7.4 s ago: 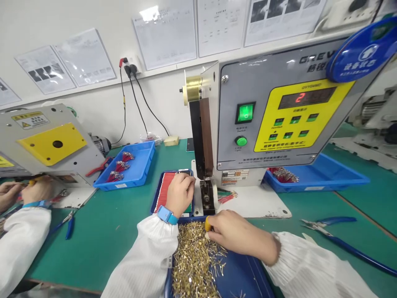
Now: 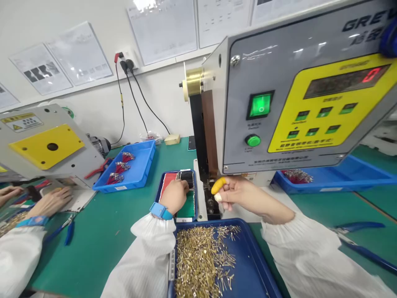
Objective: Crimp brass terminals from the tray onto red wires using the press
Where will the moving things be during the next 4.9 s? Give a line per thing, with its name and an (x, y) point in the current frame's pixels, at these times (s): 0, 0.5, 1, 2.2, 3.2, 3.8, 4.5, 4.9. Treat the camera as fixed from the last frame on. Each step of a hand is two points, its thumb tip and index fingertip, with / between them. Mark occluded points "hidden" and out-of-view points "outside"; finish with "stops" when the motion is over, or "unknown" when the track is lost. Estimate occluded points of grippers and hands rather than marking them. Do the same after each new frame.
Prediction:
short insulated wires: (188, 189) (188, 188) (190, 188) (204, 184) stops
left hand: (184, 189)/(186, 194) (183, 181)/(187, 185) (185, 181)/(189, 183) (195, 185)/(203, 184) stops
right hand: (214, 197)/(216, 195) (214, 188)/(215, 185) (212, 184)/(216, 186) stops

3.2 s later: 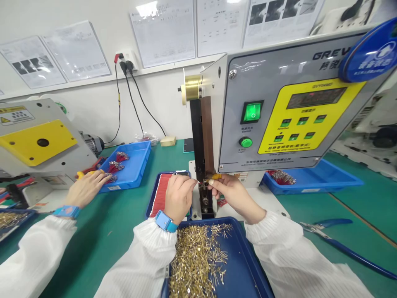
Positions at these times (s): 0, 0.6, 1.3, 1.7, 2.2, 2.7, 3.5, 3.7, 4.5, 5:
brass terminal: (207, 181) (206, 181) (206, 182) (206, 182) (206, 181) (220, 181) (230, 192) (230, 191) hidden hidden
short insulated wires: (200, 183) (199, 182) (199, 182) (200, 182) (201, 182) (214, 181) (223, 192) (222, 192) (225, 198) (225, 198)
left hand: (192, 183)/(198, 182) (191, 183)/(197, 183) (193, 183)/(197, 181) (194, 184)/(197, 182) (194, 184)/(198, 183) (194, 184)/(196, 182) (195, 184)/(197, 183) (195, 184)/(197, 183) (170, 177)/(173, 175) (161, 183)/(165, 185)
right hand: (209, 180)/(211, 184) (208, 180)/(211, 185) (208, 180)/(211, 185) (209, 183)/(212, 187) (209, 183)/(213, 187) (222, 181)/(224, 186) (233, 190)/(234, 192) (233, 189)/(234, 191) (210, 244)/(217, 244) (212, 241)/(220, 244)

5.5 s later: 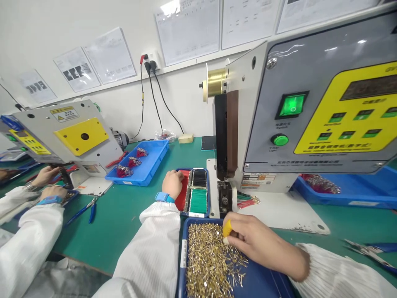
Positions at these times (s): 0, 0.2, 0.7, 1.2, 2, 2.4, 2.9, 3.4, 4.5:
short insulated wires: hidden hidden (203, 187) (202, 187) (203, 187) (202, 188) (214, 179) stops
left hand: (178, 177)/(182, 180) (178, 176)/(181, 179) (198, 186)/(200, 191) (197, 184)/(199, 188) (197, 179)/(199, 183) (197, 177)/(199, 181) (209, 179)/(213, 180) stops
right hand: (226, 235)/(230, 240) (227, 232)/(230, 236) (230, 233)/(234, 238) (227, 231)/(231, 234) (226, 230)/(230, 231) (221, 217)/(227, 218) (229, 189)/(230, 190) (235, 185)/(233, 183) (229, 179)/(231, 185)

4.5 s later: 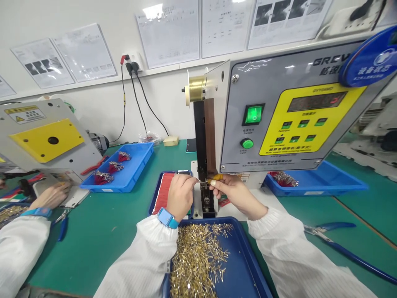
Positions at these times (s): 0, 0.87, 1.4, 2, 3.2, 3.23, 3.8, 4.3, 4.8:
short insulated wires: (200, 181) (202, 182) (202, 181) (201, 181) (202, 181) (202, 181) (203, 181) (226, 192) (227, 195)
right hand: (210, 180)/(212, 186) (210, 180)/(213, 186) (210, 180)/(213, 185) (211, 179)/(213, 185) (210, 181)/(212, 184) (210, 181)/(212, 184) (211, 179)/(214, 185) (239, 185)/(238, 189) (213, 244)/(215, 233)

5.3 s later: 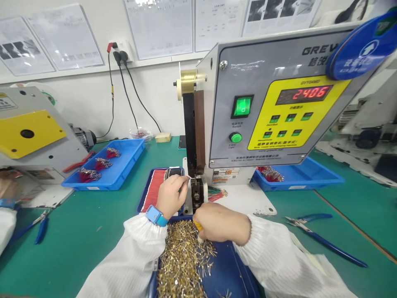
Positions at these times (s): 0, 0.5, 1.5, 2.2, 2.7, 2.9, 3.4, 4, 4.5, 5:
left hand: (186, 181)/(189, 180) (186, 181)/(190, 180) (186, 182)/(190, 181) (187, 182)/(190, 181) (187, 182)/(190, 181) (187, 182)/(190, 182) (187, 182)/(190, 181) (187, 182)/(190, 181) (166, 173)/(169, 171) (153, 182)/(157, 182)
right hand: (201, 237)/(203, 229) (204, 228)/(202, 230) (210, 227)/(206, 229) (208, 220)/(208, 221) (210, 222)/(209, 223) (215, 224)/(212, 224) (218, 221)/(208, 222) (212, 218)/(209, 218) (206, 196)/(203, 195) (201, 188)/(202, 190)

